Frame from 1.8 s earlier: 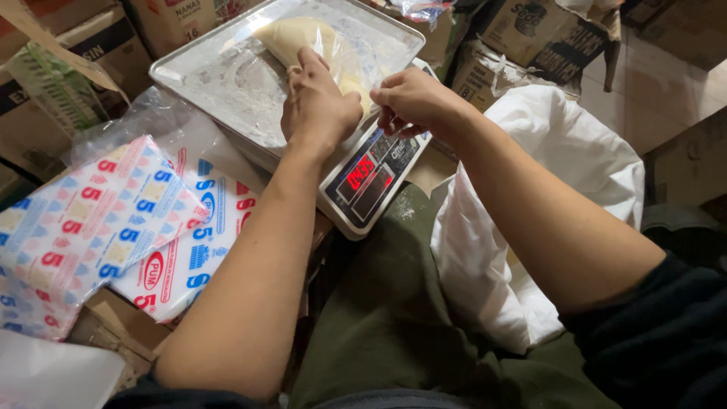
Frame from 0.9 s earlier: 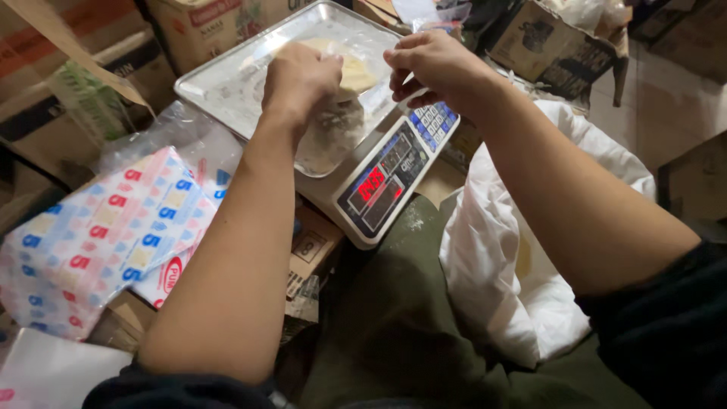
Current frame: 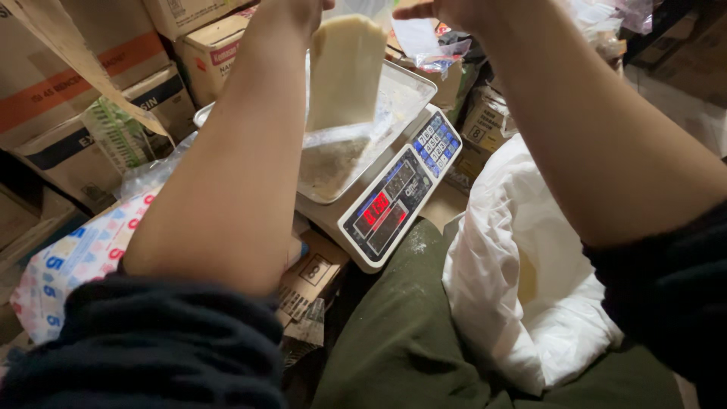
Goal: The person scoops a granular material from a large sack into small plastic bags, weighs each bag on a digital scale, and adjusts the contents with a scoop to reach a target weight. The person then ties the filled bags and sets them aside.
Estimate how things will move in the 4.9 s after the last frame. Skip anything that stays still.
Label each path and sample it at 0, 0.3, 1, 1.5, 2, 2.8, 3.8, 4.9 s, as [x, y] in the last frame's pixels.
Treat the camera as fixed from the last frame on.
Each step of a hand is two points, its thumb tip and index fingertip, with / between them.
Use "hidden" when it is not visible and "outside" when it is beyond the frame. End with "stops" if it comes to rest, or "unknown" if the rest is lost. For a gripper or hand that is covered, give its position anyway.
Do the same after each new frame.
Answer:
small clear plastic bag of pale yellow granules: [344, 70] [338, 45] [333, 122] [336, 131] stops
right hand: outside/[418, 4] outside/[372, 8] [385, 139]/[385, 160] [569, 151]/[548, 153] [582, 224]/[567, 225] [480, 280]/[492, 267] [485, 267]/[481, 255] [542, 293]/[540, 292]

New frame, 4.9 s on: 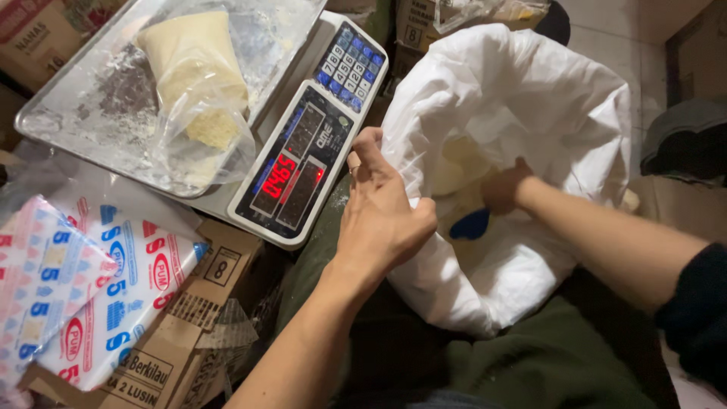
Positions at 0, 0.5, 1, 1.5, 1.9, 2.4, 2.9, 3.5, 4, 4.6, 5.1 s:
small clear plastic bag of pale yellow granules: [198, 77] [198, 77] [198, 77] [198, 77] [198, 77] [198, 77] [198, 77] [198, 77] [198, 77] [188, 65] [185, 63]
blue plastic scoop: [470, 224] [463, 255] [440, 233] [440, 235] [444, 224] [450, 207] [481, 198] [514, 104] [297, 139] [188, 145] [155, 128]
left hand: [421, 199]/[376, 130] [420, 200]/[375, 132] [423, 201]/[377, 133] [425, 201]/[379, 134] [424, 207]/[380, 139] [427, 195]/[369, 137] [460, 191]/[451, 153] [332, 176]/[326, 146] [153, 193]/[99, 165] [149, 171]/[126, 172] [148, 178]/[158, 181]
right hand: [497, 206]/[496, 204] [480, 237]/[479, 236] [456, 225]/[456, 229] [448, 227]/[453, 221] [436, 256]/[439, 250] [472, 205]/[469, 202] [516, 189]/[513, 186] [583, 89]/[569, 88] [358, 116]/[359, 120] [252, 126]/[242, 117] [164, 47]/[166, 57]

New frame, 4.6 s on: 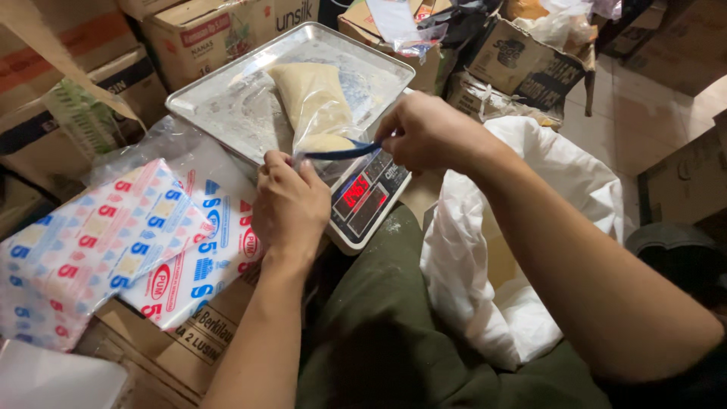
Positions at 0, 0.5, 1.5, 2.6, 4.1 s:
blue plastic scoop: [341, 151] [341, 133] [392, 130] [351, 157] [575, 174]
left hand: [307, 162]/[285, 160] [303, 167]/[298, 173] [314, 166]/[293, 170] [312, 178]/[284, 161] [317, 180]/[284, 157]
right hand: [393, 148]/[381, 142] [377, 88]/[368, 94] [471, 90]/[457, 88] [393, 146]/[381, 139] [645, 225]/[637, 207]

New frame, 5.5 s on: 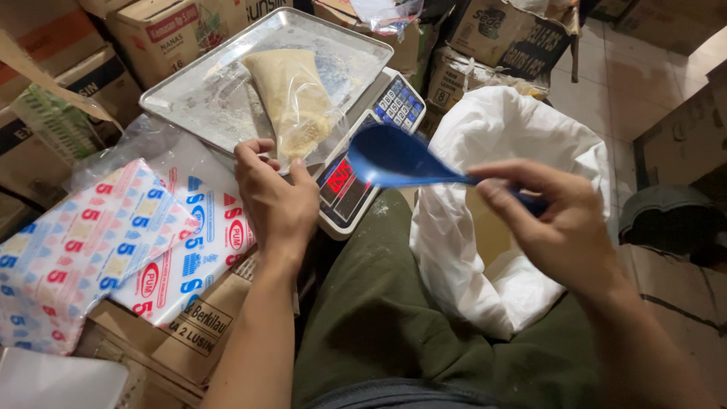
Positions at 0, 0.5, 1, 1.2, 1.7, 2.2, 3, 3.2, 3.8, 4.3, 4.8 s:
small clear plastic bag of pale yellow granules: [290, 98] [289, 101] [289, 101] [289, 101] [284, 93] [292, 102] [397, 119] [410, 201] [400, 229] [409, 239] [410, 235]
blue plastic scoop: [411, 162] [527, 193] hidden hidden hidden hidden hidden hidden hidden hidden hidden
left hand: [298, 160]/[266, 145] [365, 167]/[368, 196] [398, 191]/[379, 239] [360, 169]/[366, 190] [302, 148]/[259, 137] [276, 113]/[276, 129] outside/[354, 42] [389, 64]/[389, 108] [434, 107]/[422, 132] [441, 190]/[425, 154] [424, 146]/[410, 167]
right hand: [488, 189]/[476, 173] [550, 220]/[543, 224] [515, 219]/[517, 209] [496, 167]/[487, 167] [329, 138]/[345, 159] [327, 96]/[328, 134] [496, 3]/[481, 61] [506, 66]/[495, 106] [416, 175]/[403, 154] [438, 142]/[419, 121] [449, 137]/[429, 157]

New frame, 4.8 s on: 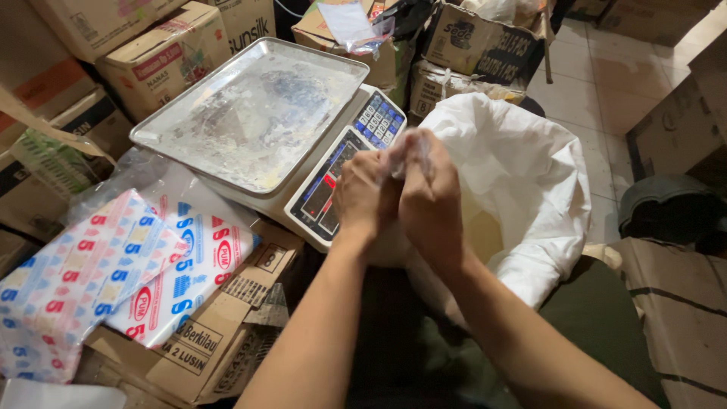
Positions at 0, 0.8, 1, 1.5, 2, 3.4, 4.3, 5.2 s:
small clear plastic bag of pale yellow granules: [389, 239] [386, 223] [397, 224] [387, 251] [383, 256] [456, 137] [423, 248] [418, 247]
left hand: [396, 152]/[388, 174] [409, 180]/[398, 179] [427, 174]/[411, 156] [412, 167]/[417, 189] [408, 206]/[410, 202] [419, 125]/[423, 118] [424, 186]/[423, 173] [406, 199]/[393, 186]
right hand: [411, 142]/[394, 162] [388, 169]/[387, 205] [441, 114]/[425, 151] [466, 77]/[459, 52] [433, 198]/[429, 195] [433, 154]/[429, 162] [419, 165]/[414, 180] [414, 205]/[406, 194]

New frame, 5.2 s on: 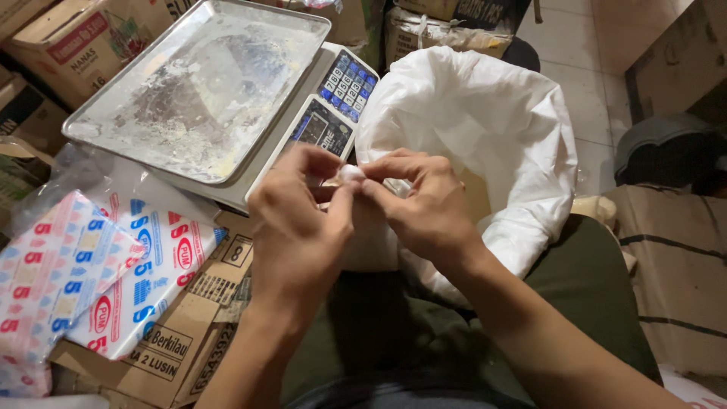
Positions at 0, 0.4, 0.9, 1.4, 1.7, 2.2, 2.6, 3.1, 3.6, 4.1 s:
small clear plastic bag of pale yellow granules: [369, 233] [367, 239] [358, 228] [353, 220] [347, 221] [337, 214] [339, 213] [343, 209] [346, 210] [415, 159]
left hand: [349, 179]/[335, 165] [329, 173]/[297, 155] [351, 181]/[346, 168] [338, 161]/[338, 166] [330, 152]/[330, 160] [313, 157]/[318, 127] [323, 164]/[336, 148] [338, 167]/[350, 157] [330, 164]/[339, 160] [383, 54]/[400, 63]
right hand: [366, 183]/[357, 171] [353, 183]/[349, 179] [367, 178]/[356, 170] [356, 183]/[355, 170] [343, 181]/[345, 175] [332, 171]/[334, 170] [334, 143]/[337, 169] [348, 116]/[352, 151] [352, 106]/[359, 145] [472, 200]/[421, 146]

